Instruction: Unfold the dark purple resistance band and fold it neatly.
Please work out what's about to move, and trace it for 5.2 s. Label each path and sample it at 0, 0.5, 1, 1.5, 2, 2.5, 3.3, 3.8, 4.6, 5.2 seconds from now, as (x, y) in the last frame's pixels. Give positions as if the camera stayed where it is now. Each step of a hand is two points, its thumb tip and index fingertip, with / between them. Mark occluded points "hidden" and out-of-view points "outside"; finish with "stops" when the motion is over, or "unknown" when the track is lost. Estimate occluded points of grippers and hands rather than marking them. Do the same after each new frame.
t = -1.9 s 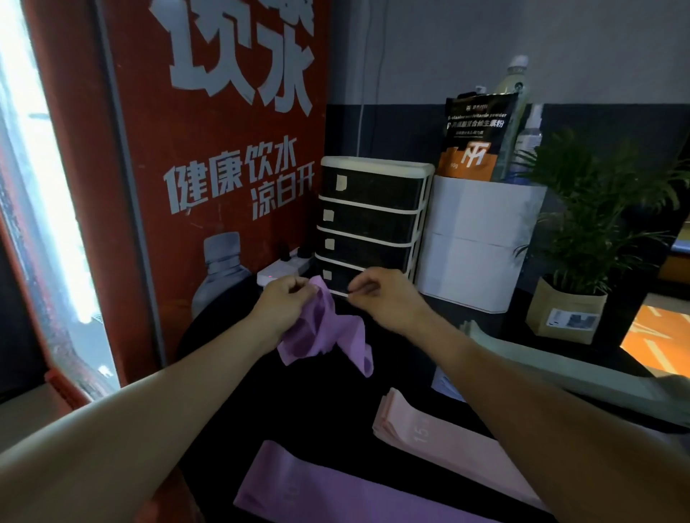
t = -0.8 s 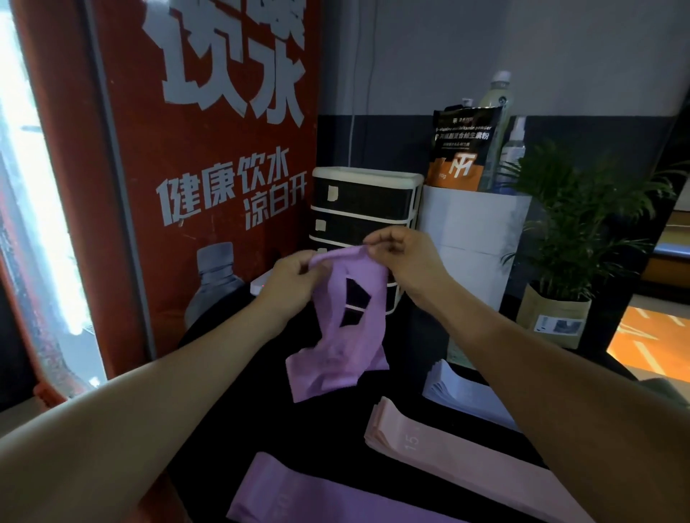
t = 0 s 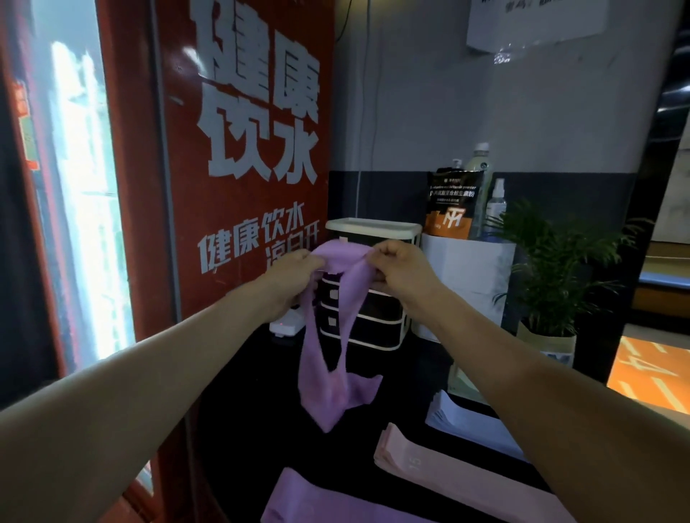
purple resistance band: (336, 318) (329, 344) (346, 312) (336, 327) (309, 332) (321, 305) (409, 341) (425, 444) outside outside
left hand: (326, 261)/(328, 266) (326, 287)/(330, 265) (308, 287)/(317, 294) (324, 256)/(323, 258) (308, 282)/(310, 283) (316, 233)/(320, 234) (418, 352)/(417, 342) (326, 447)/(321, 438) (289, 469)/(288, 463) (292, 478)/(287, 468)
right hand: (368, 253)/(360, 260) (392, 253)/(386, 262) (384, 265)/(385, 275) (347, 259)/(336, 246) (323, 289)/(328, 271) (328, 236)/(326, 235) (477, 259)/(474, 261) (563, 429)/(559, 420) outside outside/(398, 503)

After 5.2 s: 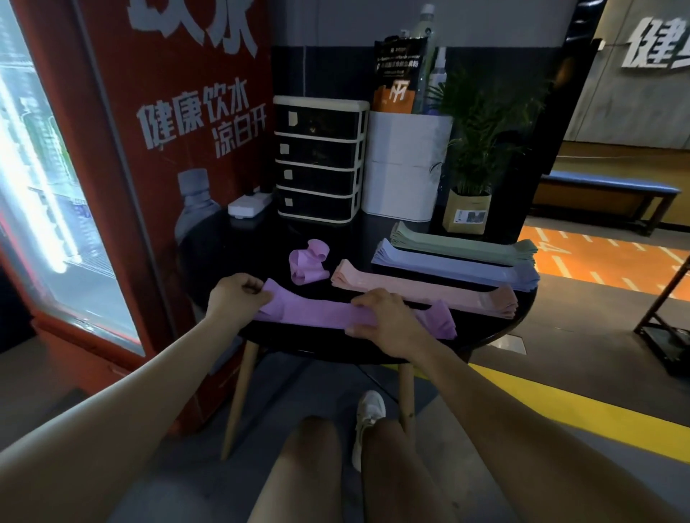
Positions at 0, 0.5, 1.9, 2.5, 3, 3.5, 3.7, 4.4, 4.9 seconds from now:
purple resistance band: (340, 315) (339, 314) (352, 304) stops
purple resistance band: (309, 263) (309, 263) (309, 263) (301, 230) (322, 162) (330, 170) (332, 163) (339, 156) (345, 161)
left hand: (268, 292)/(263, 288) (269, 292)/(256, 278) (298, 249)/(295, 236) (293, 222)/(295, 223) (285, 123)/(287, 147) (324, 104)/(322, 107) (319, 88)/(333, 91) (313, 153)/(310, 131) (308, 142)/(319, 150)
right hand: (345, 329)/(351, 299) (344, 328)/(349, 300) (328, 243)/(331, 232) (320, 201)/(321, 201) (328, 96)/(329, 104) (342, 82)/(345, 89) (338, 86)/(332, 85) (372, 139)/(374, 137) (401, 136)/(392, 122)

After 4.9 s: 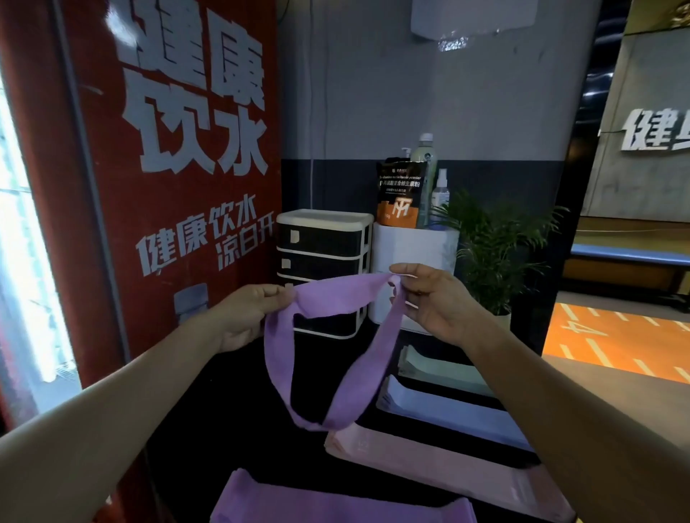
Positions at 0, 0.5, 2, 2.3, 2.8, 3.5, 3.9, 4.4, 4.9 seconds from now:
purple resistance band: (336, 318) (357, 340) (332, 346) (351, 310) (346, 328) (337, 331) (350, 368) (325, 361) (305, 360)
left hand: (297, 292)/(309, 300) (357, 292)/(352, 268) (357, 303)/(350, 297) (293, 343)/(291, 331) (271, 336)/(276, 338) (241, 343)/(250, 339) (285, 333)/(289, 332) (331, 330)/(329, 333) (306, 307)/(307, 306)
right hand: (400, 285)/(389, 273) (361, 276)/(353, 265) (370, 260)/(371, 270) (419, 269)/(416, 276) (428, 283)/(429, 294) (421, 293)/(420, 305) (368, 303)/(369, 316) (342, 310)/(345, 316) (331, 311)/(336, 307)

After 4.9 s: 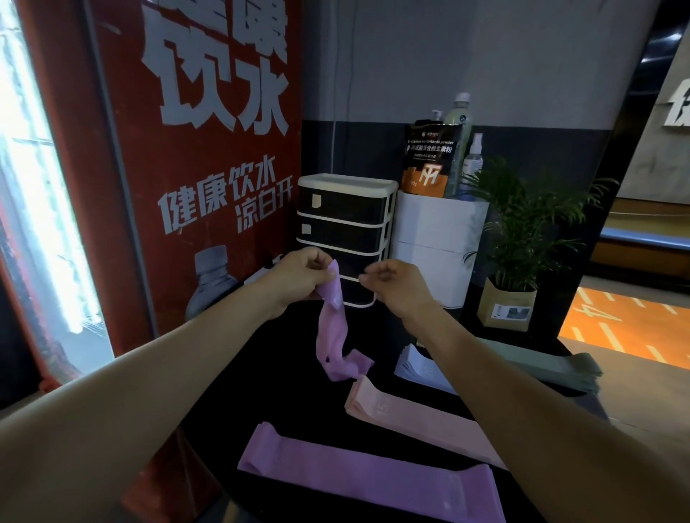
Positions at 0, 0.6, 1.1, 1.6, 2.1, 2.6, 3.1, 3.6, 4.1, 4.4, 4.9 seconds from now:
purple resistance band: (333, 324) (334, 290) (331, 312) (392, 345) (371, 459) outside outside (329, 516) outside (356, 518) outside
stack of purple resistance bands: (370, 480) (370, 480) (370, 480) (370, 480) (370, 480) (370, 480) (370, 480) (370, 480) (344, 483) (358, 482) (378, 498)
left hand: (334, 272)/(335, 270) (330, 225)/(331, 221) (351, 224)/(346, 209) (351, 375)/(345, 367) (279, 396)/(274, 392) (269, 431)/(259, 429) (270, 439)/(256, 438) (269, 437)/(254, 438) (323, 499)/(337, 419) (327, 488)/(339, 436) (331, 485)/(343, 443)
right hand: (358, 277)/(363, 273) (342, 222)/(341, 218) (344, 204)/(343, 208) (469, 278)/(471, 290) (495, 407)/(506, 420) (498, 470)/(520, 500) (495, 483)/(503, 484) (318, 498)/(326, 434) (338, 506)/(346, 428) (377, 507)/(385, 444) (402, 514)/(405, 449)

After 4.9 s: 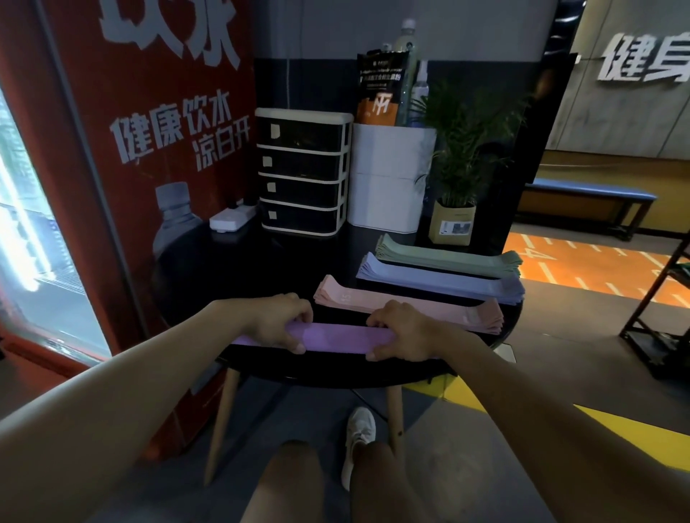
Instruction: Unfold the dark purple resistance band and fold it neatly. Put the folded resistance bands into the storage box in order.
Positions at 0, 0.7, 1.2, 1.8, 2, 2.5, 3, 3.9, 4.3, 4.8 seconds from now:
purple resistance band: (343, 339) (335, 341) (278, 202) stops
stack of purple resistance bands: (343, 340) (335, 341) (278, 202) stops
dark plastic storage box drawer: (300, 134) (300, 134) (300, 134) (300, 134) (300, 134) (300, 134) (293, 137) (273, 137) stops
left hand: (305, 347)/(314, 321) (302, 344)/(312, 309) (284, 274)/(290, 259) (298, 226)/(298, 219) (293, 195)/(291, 191) (265, 147)/(260, 141) (269, 142)/(263, 126) (237, 137)/(240, 127) (240, 174)/(243, 174) (266, 299)/(268, 295)
right hand: (364, 357)/(365, 321) (356, 357)/(359, 315) (314, 287)/(322, 266) (327, 227)/(334, 219) (328, 197)/(335, 194) (329, 154)/(341, 154) (319, 150)/(337, 146) (306, 154)/(323, 147) (317, 196)/(332, 195) (311, 316)/(326, 313)

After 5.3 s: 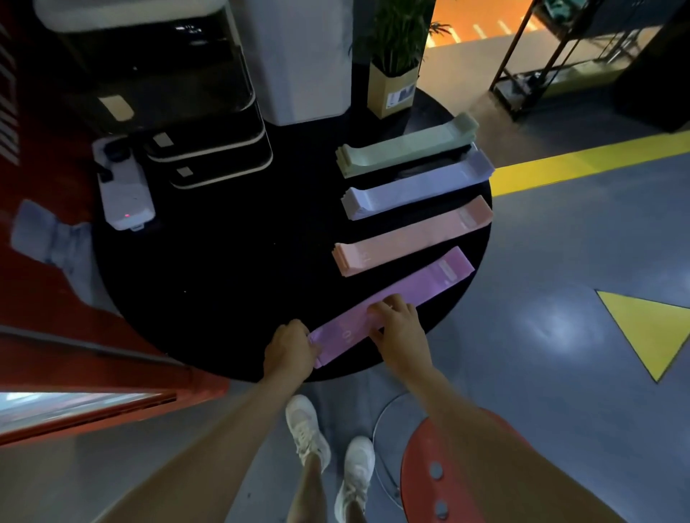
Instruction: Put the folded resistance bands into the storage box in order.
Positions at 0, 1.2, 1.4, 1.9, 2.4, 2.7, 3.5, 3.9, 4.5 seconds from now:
purple resistance band: (383, 310) (330, 311) (346, 308) (355, 308) (348, 308) (302, 246) (137, 30) (151, 64) (161, 79)
stack of purple resistance bands: (383, 310) (330, 311) (346, 308) (355, 308) (348, 308) (302, 246) (137, 30) (151, 64) (161, 79)
left hand: (317, 340)/(305, 335) (312, 304)/(314, 299) (318, 322)/(313, 310) (329, 319)/(299, 307) (317, 318)/(312, 304) (264, 254)/(259, 240) (101, 45)/(80, 32) (117, 87)/(93, 70) (99, 112)/(48, 80)
right hand: (374, 326)/(370, 308) (345, 306)/(348, 309) (375, 306)/(373, 309) (391, 306)/(414, 292) (382, 311)/(386, 309) (349, 247)/(355, 248) (187, 25)/(204, 30) (195, 49)/(209, 37) (221, 90)/(247, 70)

